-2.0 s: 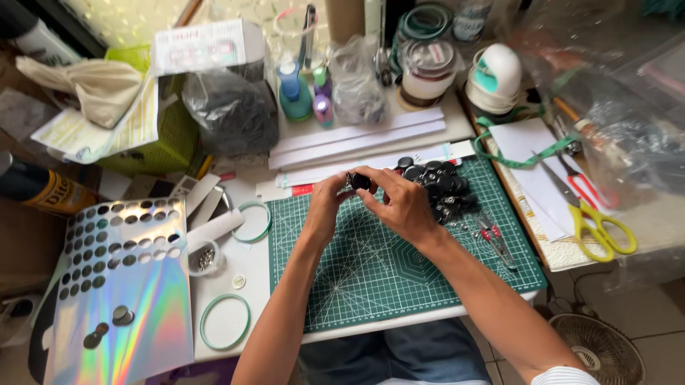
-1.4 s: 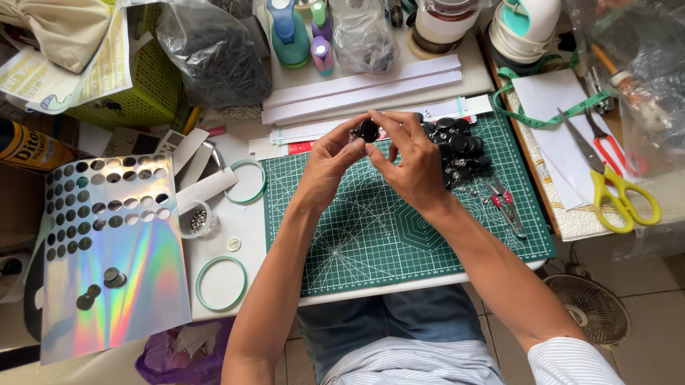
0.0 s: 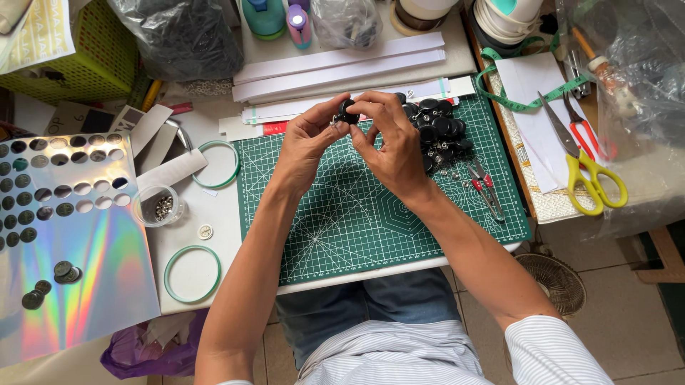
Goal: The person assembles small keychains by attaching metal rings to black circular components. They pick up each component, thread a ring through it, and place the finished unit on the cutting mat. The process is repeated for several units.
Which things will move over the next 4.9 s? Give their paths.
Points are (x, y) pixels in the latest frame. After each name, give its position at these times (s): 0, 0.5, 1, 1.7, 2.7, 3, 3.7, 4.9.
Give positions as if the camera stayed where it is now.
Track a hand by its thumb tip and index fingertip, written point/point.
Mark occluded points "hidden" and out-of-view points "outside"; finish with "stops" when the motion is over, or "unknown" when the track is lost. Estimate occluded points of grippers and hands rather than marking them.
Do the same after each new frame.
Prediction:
black round keychain component with metal ring: (348, 111) (348, 106) (348, 103) (350, 105) (342, 107) (338, 98) (356, 109) (351, 113)
left hand: (347, 126)/(347, 96) (348, 120)/(348, 91) (348, 117)/(348, 89) (350, 119)/(351, 91) (344, 121)/(344, 94) (328, 98)/(345, 82) (343, 103)/(362, 87) (315, 89)/(334, 81)
right hand: (349, 128)/(352, 109) (348, 124)/(349, 103) (349, 122)/(353, 113) (352, 123)/(353, 107) (351, 126)/(353, 109) (363, 115)/(369, 105) (367, 99)/(362, 105) (360, 103)/(359, 117)

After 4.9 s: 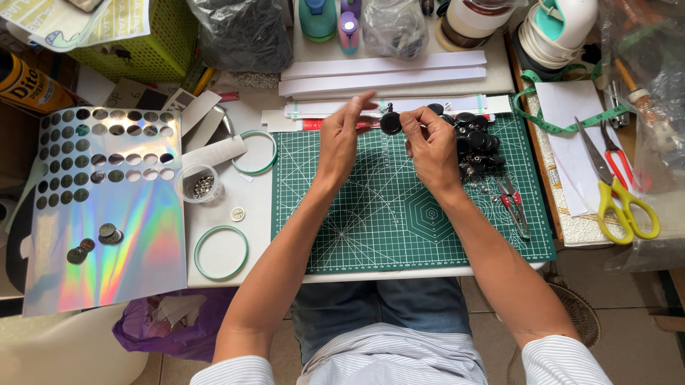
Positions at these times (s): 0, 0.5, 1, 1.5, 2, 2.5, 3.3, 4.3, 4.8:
left hand: (360, 98)/(377, 92) (388, 122)/(388, 109) (380, 117)/(387, 110) (357, 104)/(362, 106) (384, 123)/(389, 101) (381, 128)/(385, 109) (381, 123)/(385, 110) (368, 108)/(371, 103) (381, 119)/(384, 114)

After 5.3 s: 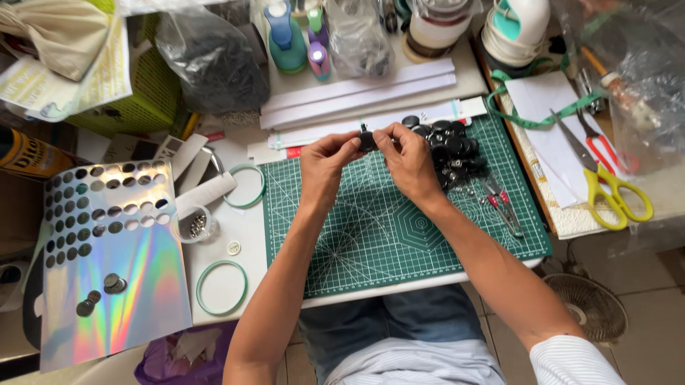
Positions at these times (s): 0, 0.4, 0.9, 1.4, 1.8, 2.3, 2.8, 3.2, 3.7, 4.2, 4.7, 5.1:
left hand: (356, 140)/(359, 131) (355, 146)/(355, 131) (338, 132)/(347, 123) (361, 142)/(357, 134) (354, 139)/(354, 135) (349, 130)/(354, 125) (307, 120)/(338, 148) (364, 144)/(363, 126) (357, 139)/(361, 128) (363, 143)/(366, 131) (367, 144)/(372, 127) (373, 152)/(374, 125)
right hand: (375, 133)/(374, 144) (373, 131)/(375, 140) (378, 130)/(375, 138) (368, 135)/(369, 143) (362, 142)/(363, 138) (365, 139)/(364, 141) (378, 134)/(374, 136) stops

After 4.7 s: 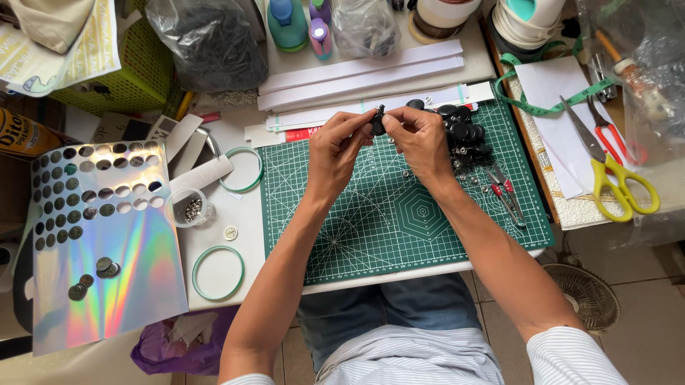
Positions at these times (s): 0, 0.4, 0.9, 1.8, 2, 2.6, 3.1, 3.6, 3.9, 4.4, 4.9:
black round keychain component with metal ring: (378, 124) (376, 120) (377, 122) (376, 126) (377, 126) (356, 108) (360, 110) (370, 117) (369, 121) (369, 118) (372, 114)
left hand: (372, 128)/(378, 109) (378, 136)/(380, 108) (380, 137)/(379, 106) (382, 139)/(376, 110) (382, 139)/(376, 110) (363, 125)/(353, 97) (365, 125)/(355, 97) (361, 122)/(364, 108) (359, 122)/(363, 113) (359, 122)/(364, 110) (343, 111)/(354, 104)
right hand: (385, 118)/(380, 122) (383, 117)/(380, 125) (374, 123)/(381, 129) (378, 112)/(376, 134) (380, 111)/(376, 135) (388, 110)/(387, 115) (376, 127)/(369, 99) (365, 133)/(375, 106) (365, 137)/(373, 113) (367, 134)/(373, 110) (368, 130)/(376, 104)

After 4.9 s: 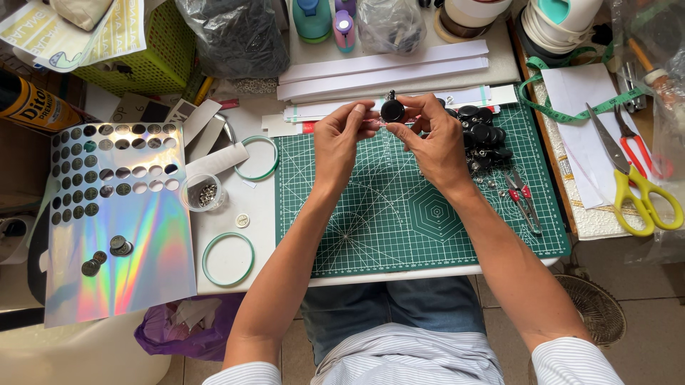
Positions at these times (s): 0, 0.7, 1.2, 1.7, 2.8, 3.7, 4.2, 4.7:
black round keychain component with metal ring: (392, 110) (386, 114) (384, 118) (383, 117) (385, 115) (382, 121) (381, 120) (385, 116)
left hand: (362, 106)/(373, 100) (384, 120)/(383, 105) (375, 114)/(378, 108) (344, 94)/(345, 123) (378, 125)/(378, 106) (373, 113)/(377, 110) (332, 94)/(344, 121) (356, 101)/(369, 110)
right hand: (387, 127)/(397, 101) (384, 131)/(391, 106) (381, 135)/(389, 110) (380, 132)/(388, 107) (384, 131)/(395, 108) (381, 135)/(391, 107) (378, 138)/(391, 112) (381, 133)/(393, 107)

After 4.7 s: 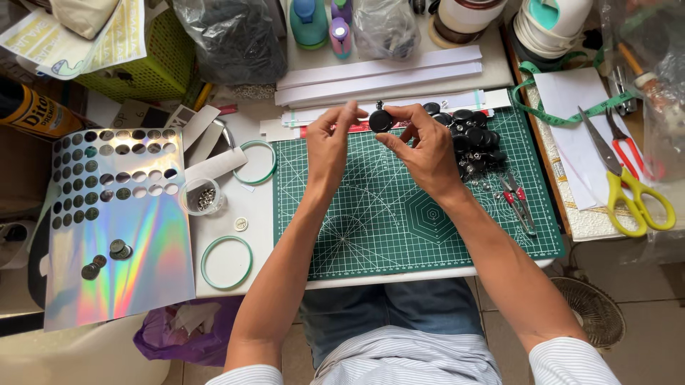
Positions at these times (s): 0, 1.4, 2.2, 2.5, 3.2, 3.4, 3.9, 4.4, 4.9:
black round keychain component with metal ring: (380, 121) (383, 118) (373, 128) (362, 136) (359, 140) (358, 141) (358, 141) (363, 133) (361, 135)
left hand: (352, 107)/(364, 115) (353, 110)/(355, 104) (287, 89)/(316, 96) (329, 130)/(325, 129) (358, 128)/(359, 137) (356, 132)/(358, 139) (350, 136)/(356, 134) (336, 140)/(337, 143) (325, 145)/(323, 144)
right hand: (376, 138)/(387, 113) (380, 135)/(389, 109) (367, 144)/(382, 121) (356, 153)/(370, 128) (358, 156)/(366, 129) (360, 157)/(364, 130) (360, 157)/(365, 131) (363, 150)/(371, 123) (360, 152)/(369, 128)

